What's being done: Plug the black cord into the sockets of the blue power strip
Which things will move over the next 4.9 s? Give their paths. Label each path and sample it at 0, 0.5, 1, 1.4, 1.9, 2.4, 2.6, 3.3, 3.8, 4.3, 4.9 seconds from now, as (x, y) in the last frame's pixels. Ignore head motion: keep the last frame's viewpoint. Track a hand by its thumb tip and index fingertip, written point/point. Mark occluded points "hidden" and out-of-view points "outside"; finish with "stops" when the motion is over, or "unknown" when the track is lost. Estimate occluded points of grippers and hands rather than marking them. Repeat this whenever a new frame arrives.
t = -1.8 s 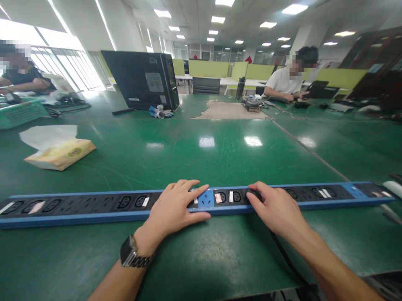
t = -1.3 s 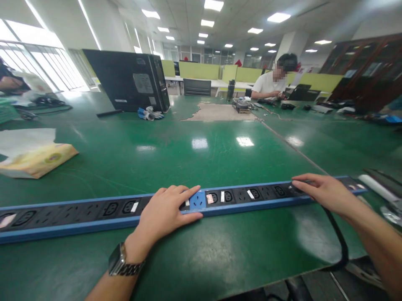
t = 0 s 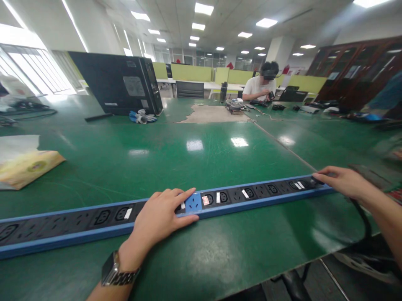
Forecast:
black power cord with plug: (315, 181) (317, 181) (316, 181) (287, 184) (288, 185) (261, 186) (239, 194) (238, 194) (217, 194) (193, 206) (190, 207)
left hand: (196, 217)/(195, 190) (196, 215)/(194, 189) (196, 215)/(195, 189) (196, 216)/(194, 189) (196, 216)/(194, 190) (196, 217)/(195, 190) (196, 217)/(195, 190) (198, 218)/(194, 190) (197, 219)/(191, 192) (196, 218)/(191, 196) (194, 212)/(187, 214)
right hand: (313, 173)/(318, 178) (313, 175)/(318, 179) (311, 176)/(318, 179) (282, 176)/(291, 184) (279, 181)/(287, 186) (257, 177)/(263, 182) (234, 183)/(239, 187) (233, 188)/(236, 193) (212, 183)/(217, 186) (192, 194)/(192, 197) (193, 179)/(198, 190)

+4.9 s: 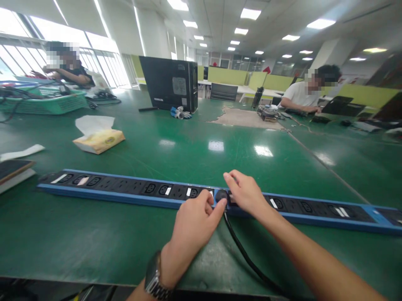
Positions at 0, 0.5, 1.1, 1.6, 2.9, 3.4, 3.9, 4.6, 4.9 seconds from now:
black power cord with plug: (221, 197) (236, 181) (172, 190) (177, 192) (223, 197) (265, 199) (268, 200) stops
left hand: (225, 202)/(217, 203) (238, 182)/(234, 176) (181, 188)/(179, 186) (181, 190)/(179, 189) (208, 180)/(210, 174) (210, 187)/(208, 184) stops
right hand: (226, 174)/(227, 185) (236, 180)/(239, 188) (237, 177)/(241, 188) (236, 178)/(241, 188) (217, 195)/(223, 192) (268, 193)/(267, 193) (268, 195)/(267, 196) stops

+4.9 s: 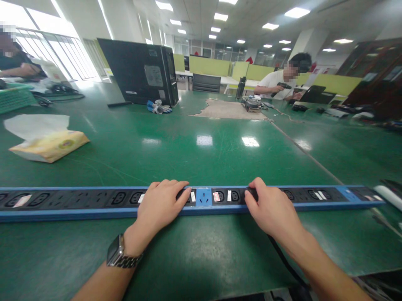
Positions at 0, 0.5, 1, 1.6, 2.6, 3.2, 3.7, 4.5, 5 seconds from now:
black power cord with plug: (251, 195) (250, 196) (310, 190) (309, 193) (343, 191) (333, 182) (306, 194) (256, 196) (250, 192)
left hand: (190, 189)/(188, 185) (190, 188)/(188, 189) (191, 188)/(188, 188) (191, 189)/(188, 189) (191, 189)/(188, 189) (199, 208)/(193, 183) (199, 208)/(193, 183) (201, 210)/(193, 184) (198, 207)/(192, 183)
right hand: (248, 191)/(250, 190) (249, 193)/(249, 193) (311, 188)/(310, 189) (302, 193)/(301, 192) (342, 190)/(339, 187) (336, 181)/(331, 179) (305, 189)/(300, 188) (257, 189)/(254, 191) (251, 189)/(249, 191)

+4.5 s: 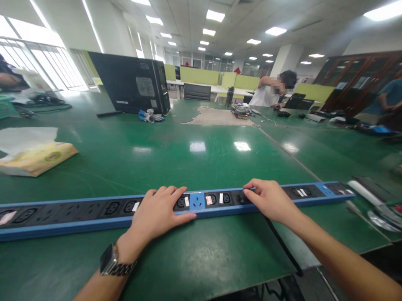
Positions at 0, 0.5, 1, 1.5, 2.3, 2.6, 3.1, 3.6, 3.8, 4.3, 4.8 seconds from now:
black power cord with plug: (245, 196) (239, 194) (252, 175) (198, 199) (188, 200) (192, 200) (195, 203) (199, 201) (199, 202) (200, 202) (196, 204)
left hand: (195, 214)/(187, 189) (192, 211)/(185, 189) (192, 212)/(186, 188) (193, 214)/(187, 190) (184, 210)/(187, 191) (188, 212)/(186, 189) (190, 208)/(187, 205) (215, 217)/(217, 226) (218, 219)/(225, 227) (205, 202)/(210, 206) (200, 204)/(206, 216)
right hand: (245, 190)/(243, 193) (240, 191)/(239, 193) (249, 172)/(246, 174) (200, 191)/(198, 194) (190, 193)/(191, 189) (193, 192)/(192, 192) (194, 196)/(193, 198) (197, 193)/(196, 195) (197, 195)/(197, 199) (196, 189)/(196, 191) (190, 193)/(193, 195)

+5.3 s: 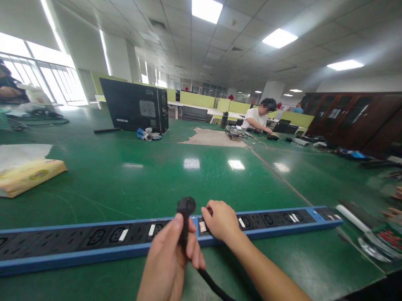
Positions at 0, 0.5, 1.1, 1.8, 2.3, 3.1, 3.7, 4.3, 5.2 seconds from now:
black power cord with plug: (186, 207) (128, 231) (132, 238) (190, 225) (190, 227) (233, 214) (240, 220) (265, 206) (321, 203)
left hand: (178, 209)/(189, 223) (127, 229)/(119, 263) (141, 232)/(132, 263) (195, 221)/(183, 256) (167, 206)/(167, 217) (177, 212)/(174, 213) (176, 211)/(174, 212) (189, 249)/(194, 214) (188, 245)/(194, 213)
right hand: (205, 208)/(208, 214) (205, 209)/(207, 217) (205, 210)/(207, 216) (210, 201)/(211, 212) (188, 217)/(192, 225) (231, 210)/(231, 207) (238, 218)/(238, 219) (260, 206)/(258, 204) (311, 203)/(305, 201)

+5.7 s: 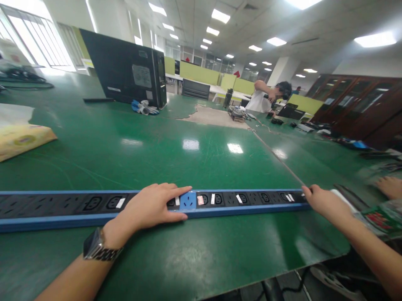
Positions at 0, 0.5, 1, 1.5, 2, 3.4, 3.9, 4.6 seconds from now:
black power cord with plug: (309, 195) (309, 195) (284, 196) (289, 180) (235, 199) (212, 157) (190, 196) (116, 206)
left hand: (185, 217)/(191, 188) (186, 217)/(192, 189) (189, 215)/(194, 188) (190, 217)/(194, 189) (189, 216)/(194, 188) (220, 180)/(230, 202) (195, 197)/(196, 221) (120, 192)/(117, 224)
right hand: (301, 188)/(308, 195) (312, 188)/(317, 196) (277, 189)/(284, 196) (277, 175)/(279, 187) (233, 187)/(241, 196) unknown

